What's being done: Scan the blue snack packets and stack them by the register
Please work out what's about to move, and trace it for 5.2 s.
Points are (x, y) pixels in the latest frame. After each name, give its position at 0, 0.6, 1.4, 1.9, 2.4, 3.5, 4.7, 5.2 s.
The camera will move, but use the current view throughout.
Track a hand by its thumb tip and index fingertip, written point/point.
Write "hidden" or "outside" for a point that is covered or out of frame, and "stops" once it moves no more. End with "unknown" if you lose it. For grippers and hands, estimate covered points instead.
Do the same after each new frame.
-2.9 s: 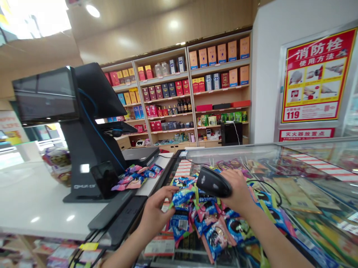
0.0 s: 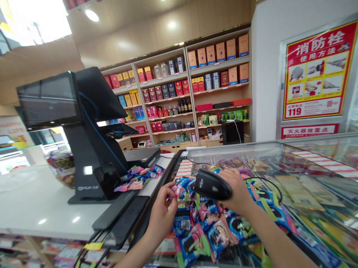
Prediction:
blue and pink snack packet: hidden hidden (137, 174) (148, 175) (168, 184) hidden hidden hidden
left hand: (177, 198)/(173, 201) (156, 194)/(160, 185) (138, 178)/(137, 182) (146, 183)/(144, 188) (166, 194)/(166, 201) (199, 266)/(201, 206) (119, 194)/(130, 186) (120, 194)/(134, 182)
right hand: (215, 191)/(217, 189) (218, 192)/(217, 189) (217, 192)/(219, 189) (215, 193)/(217, 191) (214, 196)/(214, 194) (219, 187)/(218, 184) stops

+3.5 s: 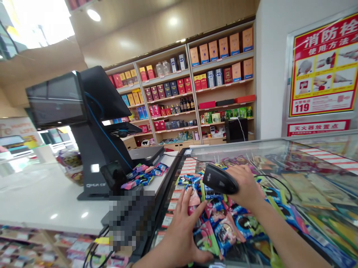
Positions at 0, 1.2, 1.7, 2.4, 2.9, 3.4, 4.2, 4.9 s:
black handheld barcode scanner: (220, 179) (223, 182) (223, 181) (222, 182) (222, 184) (219, 187) (223, 183) (224, 183)
blue and pink snack packet: hidden hidden (135, 182) (135, 170) (176, 169) (180, 174) (205, 195) hidden
left hand: (205, 261)/(206, 203) (125, 190)/(135, 183) (127, 191)/(139, 179) (128, 171)/(134, 174) (170, 170)/(169, 170) (185, 177)/(181, 167) (207, 199)/(210, 182) (165, 171)/(166, 164)
right hand: (225, 184)/(224, 182) (227, 186)/(225, 182) (225, 186)/(226, 183) (225, 187)/(224, 182) (222, 190)/(223, 183) (219, 190)/(221, 188) (221, 187)/(224, 183) (224, 186)/(226, 183)

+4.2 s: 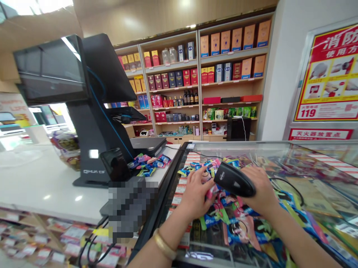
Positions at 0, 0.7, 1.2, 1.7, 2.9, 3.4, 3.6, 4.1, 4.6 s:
blue and pink snack packet: hidden hidden hidden (144, 149) (194, 171) hidden hidden hidden hidden
left hand: (214, 196)/(218, 179) (169, 163)/(169, 156) (144, 161)/(148, 156) (145, 152)/(145, 150) (196, 173)/(192, 167) (203, 179)/(205, 169) (187, 163)/(190, 155) (169, 161)/(163, 159) (171, 148)/(171, 147)

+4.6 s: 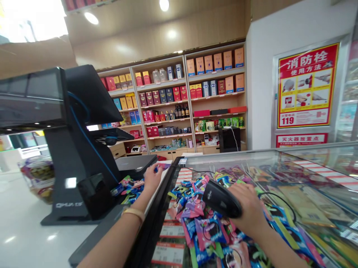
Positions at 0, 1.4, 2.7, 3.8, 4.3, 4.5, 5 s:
blue and pink snack packet: (161, 167) (185, 190) hidden hidden hidden hidden hidden
left hand: (161, 168)/(162, 166) (182, 183)/(188, 180) (146, 183)/(147, 182) (187, 190)/(182, 177) (188, 191)/(186, 179) (197, 196)/(198, 183) (158, 186)/(161, 178)

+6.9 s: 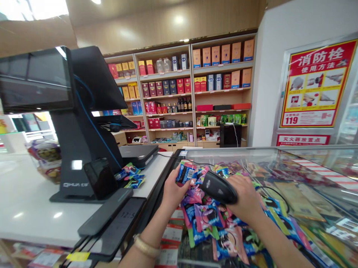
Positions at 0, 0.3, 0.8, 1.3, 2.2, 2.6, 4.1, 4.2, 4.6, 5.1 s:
black handheld barcode scanner: (218, 188) (220, 188) (226, 184) (224, 186) (223, 186) (219, 188) (232, 182) (232, 182) (232, 185) (232, 186)
blue and pink snack packet: hidden hidden hidden hidden (169, 169) (181, 171) hidden hidden hidden hidden
left hand: (190, 181)/(183, 165) (192, 179)/(187, 167) (187, 177)/(187, 166) (140, 178)/(140, 174) (166, 169)/(167, 167) (172, 174)/(173, 168) (151, 175)/(151, 163) (146, 175)/(146, 163) (128, 171)/(130, 172) unknown
right hand: (223, 193)/(223, 190) (223, 193)/(224, 190) (228, 191)/(228, 186) (226, 191)/(227, 186) (225, 192)/(226, 188) (223, 193)/(223, 189) (232, 187)/(234, 185) (231, 187)/(234, 185) (231, 189)/(232, 182) (230, 191)/(233, 184)

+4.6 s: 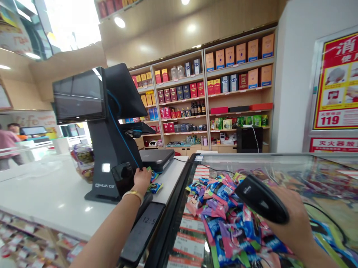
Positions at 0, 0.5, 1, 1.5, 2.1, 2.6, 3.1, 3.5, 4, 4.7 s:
black handheld barcode scanner: (261, 199) (262, 200) (258, 199) (255, 197) (250, 200) (241, 208) (254, 198) (257, 194) (258, 196) (258, 198)
blue and green snack packet: hidden hidden (169, 182) (176, 170) (202, 181) (200, 186) (207, 183) (215, 191) (226, 203) (226, 203)
right hand: (260, 203)/(261, 195) (260, 205)/(263, 198) (256, 203)/(259, 197) (256, 201)/(258, 198) (254, 205)/(254, 202) (249, 213)/(245, 209) (255, 203)/(257, 201) (257, 200)/(261, 196) (257, 202)/(261, 198) (256, 204)/(261, 199)

